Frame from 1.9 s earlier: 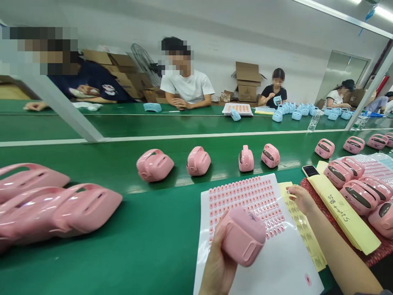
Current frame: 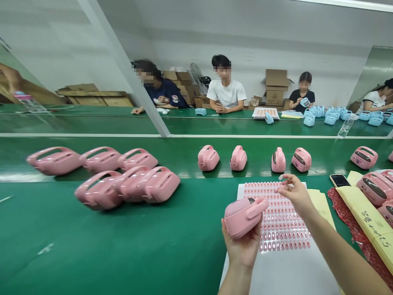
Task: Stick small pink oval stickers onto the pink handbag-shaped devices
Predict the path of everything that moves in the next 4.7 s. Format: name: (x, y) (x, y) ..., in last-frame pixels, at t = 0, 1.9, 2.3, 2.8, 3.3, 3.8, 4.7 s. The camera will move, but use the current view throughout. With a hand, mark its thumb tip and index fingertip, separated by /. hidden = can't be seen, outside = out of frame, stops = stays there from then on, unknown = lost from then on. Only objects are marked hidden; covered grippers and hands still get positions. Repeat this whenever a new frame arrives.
pink handbag-shaped device: (244, 217) (248, 227) (263, 228) (269, 233) (271, 236) (272, 237) (273, 239)
left hand: (231, 215)/(244, 203) (238, 235)/(231, 210) (267, 250)/(251, 211) (271, 255)/(260, 219) (271, 260)/(263, 220) (270, 259)/(270, 228) (270, 260)/(272, 233)
right hand: (279, 189)/(279, 178) (286, 182)/(286, 167) (262, 216)/(266, 183) (267, 220)/(263, 182) (270, 224)/(256, 183) (278, 219)/(264, 183) (281, 228)/(272, 201)

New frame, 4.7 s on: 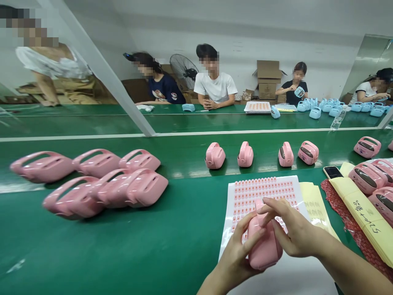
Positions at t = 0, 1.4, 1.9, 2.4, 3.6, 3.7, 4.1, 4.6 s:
pink handbag-shaped device: (265, 240) (281, 152) stops
pink handbag-shaped device: (286, 155) hidden (292, 172) (255, 227) (249, 222) (249, 222) (254, 218) (264, 216)
left hand: (264, 257)/(264, 232) (259, 216)/(259, 209) (259, 213)/(260, 200) (233, 218)/(240, 209) (228, 214)/(236, 205) (227, 215)/(235, 205) (242, 204)/(242, 197) (254, 202)/(247, 197)
right hand: (274, 226)/(263, 201) (278, 145)/(285, 136) (304, 166)/(313, 156) (306, 211)/(307, 193) (314, 194)/(314, 197) (314, 194)/(314, 197) (313, 188)/(311, 193) (267, 208)/(270, 211)

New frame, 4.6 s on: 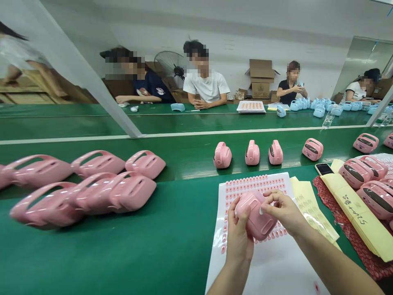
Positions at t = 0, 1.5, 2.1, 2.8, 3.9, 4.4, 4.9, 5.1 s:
pink handbag-shaped device: (255, 216) (252, 218) (250, 220) (248, 219) (231, 221) (233, 222) (233, 223) (230, 225)
left hand: (245, 202)/(239, 197) (245, 206)/(238, 199) (241, 206)/(236, 200) (249, 213)/(238, 202) (212, 219)/(227, 204) (216, 222)/(227, 206) (217, 222)/(229, 207) (217, 224)/(226, 210)
right hand: (258, 207)/(262, 210) (263, 222)/(244, 216) (263, 220)/(239, 217) (263, 198)/(262, 180) (245, 214)/(255, 193) (247, 218)/(253, 191) (244, 219)/(254, 185) (236, 228)/(251, 184)

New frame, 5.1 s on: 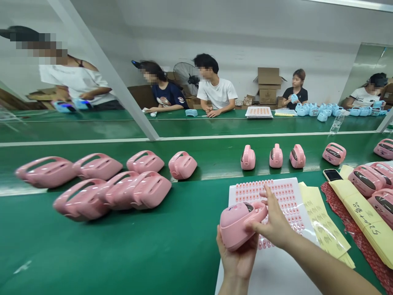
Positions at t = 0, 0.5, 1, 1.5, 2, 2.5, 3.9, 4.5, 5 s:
pink handbag-shaped device: (241, 225) (235, 227) (247, 230) (254, 235) (260, 247) (270, 240) (247, 158) stops
pink handbag-shaped device: (276, 157) (276, 157) (276, 157) (276, 157) (276, 157) (276, 157) (280, 173) (255, 224) (255, 221)
left hand: (228, 224)/(236, 210) (239, 235)/(220, 210) (251, 252)/(240, 219) (256, 257)/(251, 229) (258, 276)/(250, 237) (266, 285)/(254, 237) (250, 212)/(250, 197) (228, 226)/(233, 211) (237, 212)/(243, 204)
right hand: (246, 228)/(261, 186) (274, 181)/(268, 166) (254, 219)/(253, 187) (261, 225)/(252, 202) (265, 214)/(260, 188) (261, 214)/(260, 202) (291, 168)/(296, 160) (311, 197)/(313, 200) (312, 190)/(313, 197)

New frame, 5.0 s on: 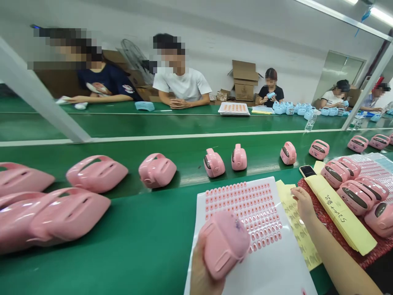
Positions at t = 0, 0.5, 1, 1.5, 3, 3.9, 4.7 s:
pink handbag-shaped device: (223, 243) (237, 235) (234, 233) (232, 232) (211, 235) (214, 234) (204, 249)
left hand: (206, 227)/(215, 215) (225, 222)/(221, 210) (222, 221)/(216, 210) (220, 220)/(217, 211) (194, 237)/(207, 216) (198, 234)/(212, 214) (180, 248)/(187, 225)
right hand: (290, 189)/(291, 196) (244, 223)/(247, 225) (241, 224)/(243, 226) (241, 223)/(241, 228) (228, 224)/(241, 200) (227, 225)/(232, 197) (242, 184)/(239, 168)

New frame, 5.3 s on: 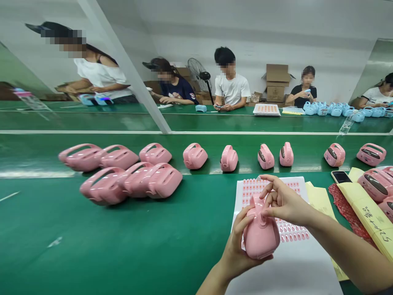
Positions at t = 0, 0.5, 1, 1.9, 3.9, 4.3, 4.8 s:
pink handbag-shaped device: (261, 232) (265, 234) (264, 241) (254, 221) (321, 154) stops
pink handbag-shaped device: (286, 155) (286, 155) (286, 155) (286, 155) hidden (265, 209) (263, 210)
left hand: (248, 242)/(234, 212) (261, 260)/(244, 228) (274, 267)/(263, 236) (229, 221)/(243, 202) unknown
right hand: (260, 215)/(258, 180) (265, 219)/(265, 191) (271, 208)/(271, 181) (273, 199)/(275, 186) (299, 205)/(298, 197) (312, 202)/(312, 204) (312, 201)/(312, 204)

